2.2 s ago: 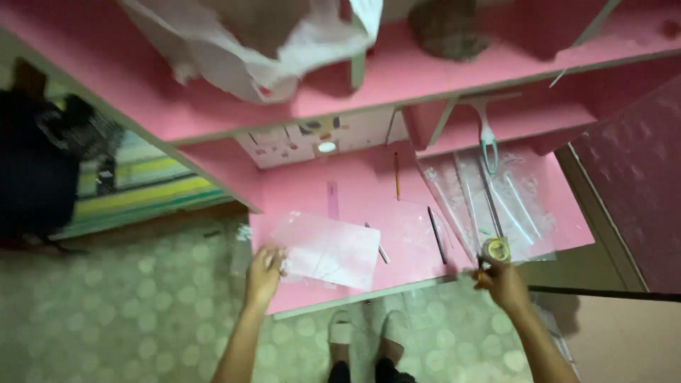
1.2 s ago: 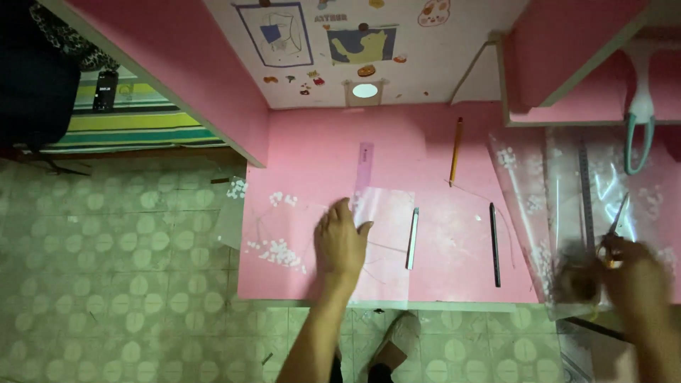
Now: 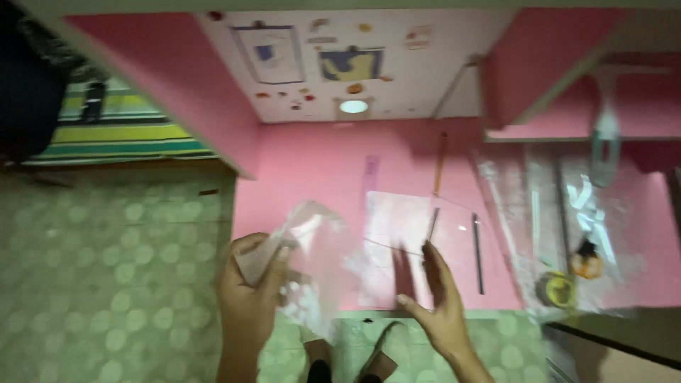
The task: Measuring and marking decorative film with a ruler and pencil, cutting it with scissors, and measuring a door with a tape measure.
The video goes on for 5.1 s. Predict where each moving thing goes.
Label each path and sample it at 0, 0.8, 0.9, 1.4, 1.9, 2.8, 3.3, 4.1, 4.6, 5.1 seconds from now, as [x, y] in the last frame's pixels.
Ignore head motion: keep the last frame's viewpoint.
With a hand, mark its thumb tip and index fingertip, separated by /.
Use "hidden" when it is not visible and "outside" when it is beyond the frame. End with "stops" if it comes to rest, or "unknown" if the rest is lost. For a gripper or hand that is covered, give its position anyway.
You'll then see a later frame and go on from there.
small rectangular piece of floral film: [396, 250] [396, 250] [396, 250] [410, 232] [363, 229] [321, 250] [330, 248] [339, 252] stops
larger offcut of floral film: [309, 264] [583, 238] stops
translucent pink ruler: [369, 213] [369, 213] [369, 213] [354, 196] [229, 214] [195, 241] [276, 263] [236, 319] [335, 282] [285, 286]
left hand: [285, 252]/[270, 246] [356, 226]/[337, 216] [347, 229]/[334, 222] [375, 246]/[361, 217] [246, 267]/[238, 260] [275, 297]/[274, 295] [327, 283]/[321, 277] [333, 312]/[327, 309] [291, 270]/[271, 255] [272, 263]/[274, 255]
right hand: [399, 297]/[429, 245] [525, 314]/[576, 294] [437, 311]/[438, 276] [386, 289]/[403, 253] [340, 283]/[350, 249] [306, 291]/[323, 258] [344, 266]/[351, 233] [357, 305]/[361, 282] [423, 271]/[417, 262] [402, 271]/[401, 262]

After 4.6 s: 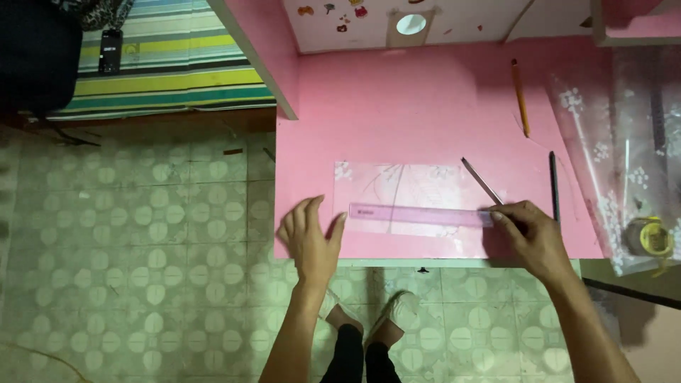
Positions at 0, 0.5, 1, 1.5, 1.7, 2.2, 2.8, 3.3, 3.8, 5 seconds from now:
translucent pink ruler: [424, 216] [406, 215] stops
left hand: [346, 216]/[323, 199] [324, 208]/[325, 200] [339, 214]/[326, 199] [344, 217]/[325, 195] [344, 216]/[327, 193] [341, 213]/[328, 195] [340, 213]/[329, 196] [339, 216]/[339, 200] [340, 216]/[341, 202] [343, 214]/[328, 196]
right hand: [496, 217]/[487, 208] [470, 217]/[468, 208] [457, 226]/[466, 212] [456, 223]/[463, 211] [456, 220]/[461, 212] [459, 225]/[464, 207] [463, 221]/[470, 211] stops

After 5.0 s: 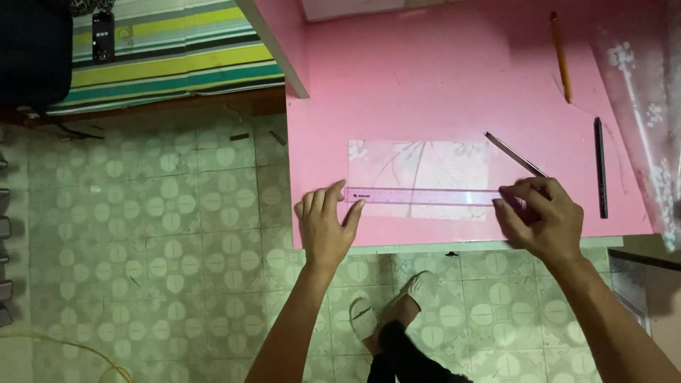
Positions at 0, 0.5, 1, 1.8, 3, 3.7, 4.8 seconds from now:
translucent pink ruler: [428, 197] [427, 196] [430, 194] [429, 194] [445, 158] [447, 177] [456, 176]
left hand: [362, 201]/[345, 183] [361, 202]/[348, 185] [362, 203]/[349, 189] [361, 202]/[350, 185] [421, 251]/[401, 210] [428, 220]/[402, 183] [383, 187]/[364, 164]
right hand: [498, 202]/[505, 191] [502, 202]/[504, 191] [501, 200]/[502, 190] [502, 198]/[504, 188] [495, 199]/[507, 190] [498, 211]/[505, 184] [443, 184]/[426, 179]

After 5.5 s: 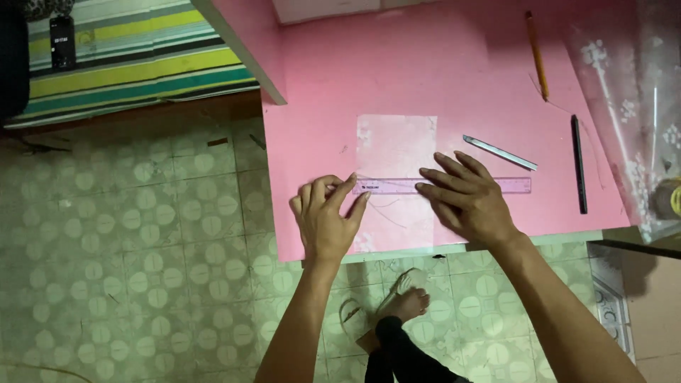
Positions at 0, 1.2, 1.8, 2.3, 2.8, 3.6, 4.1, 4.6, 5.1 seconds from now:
small rectangular piece of floral film: [397, 183] [397, 183] [397, 183] [397, 183] [397, 183] [375, 172] [354, 162] [360, 146] [358, 152]
translucent pink ruler: [442, 185] [438, 189] [432, 189] [430, 188] [423, 190] [428, 174] [424, 172] [429, 162] [429, 162]
left hand: [366, 196]/[355, 179] [366, 196]/[355, 183] [366, 193]/[356, 182] [367, 193]/[355, 179] [368, 193]/[352, 173] [345, 183]/[335, 172] [355, 193]/[329, 163] [364, 187]/[327, 151] [336, 219]/[324, 177]
right hand: [427, 194]/[414, 189] [437, 190]/[443, 176] [447, 183]/[452, 178] [449, 181]/[454, 175] [459, 180]/[461, 169] [465, 157]/[464, 156] [557, 154]/[554, 142] [575, 249]/[585, 233] [533, 217]/[537, 203]

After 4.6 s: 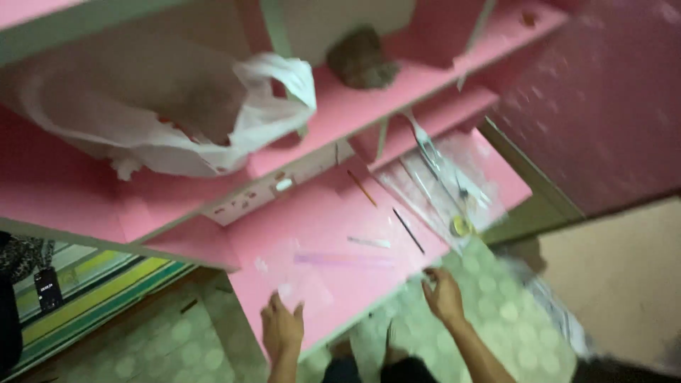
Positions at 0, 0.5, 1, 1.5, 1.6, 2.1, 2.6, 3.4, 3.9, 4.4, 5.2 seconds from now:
yellow tape measure: [461, 227] [461, 227] [459, 222] [463, 247] [473, 268] outside outside outside outside outside outside
left hand: [301, 303]/[275, 293] [297, 328]/[280, 306] unknown
right hand: [424, 282]/[425, 270] [396, 275]/[397, 265] [452, 227]/[469, 211] [452, 247]/[468, 232] [466, 274]/[471, 257] outside outside outside outside outside outside

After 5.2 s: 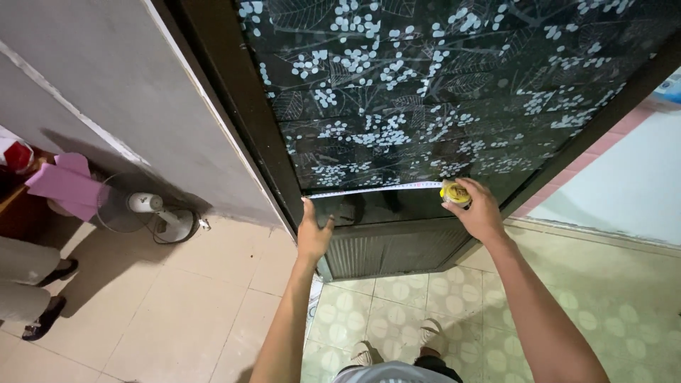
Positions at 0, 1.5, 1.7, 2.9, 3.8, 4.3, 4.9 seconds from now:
yellow tape measure: [455, 193] outside outside outside outside stops
left hand: [331, 217]/[305, 196] outside outside outside outside outside outside
right hand: [447, 204]/[458, 180] outside outside outside outside outside outside

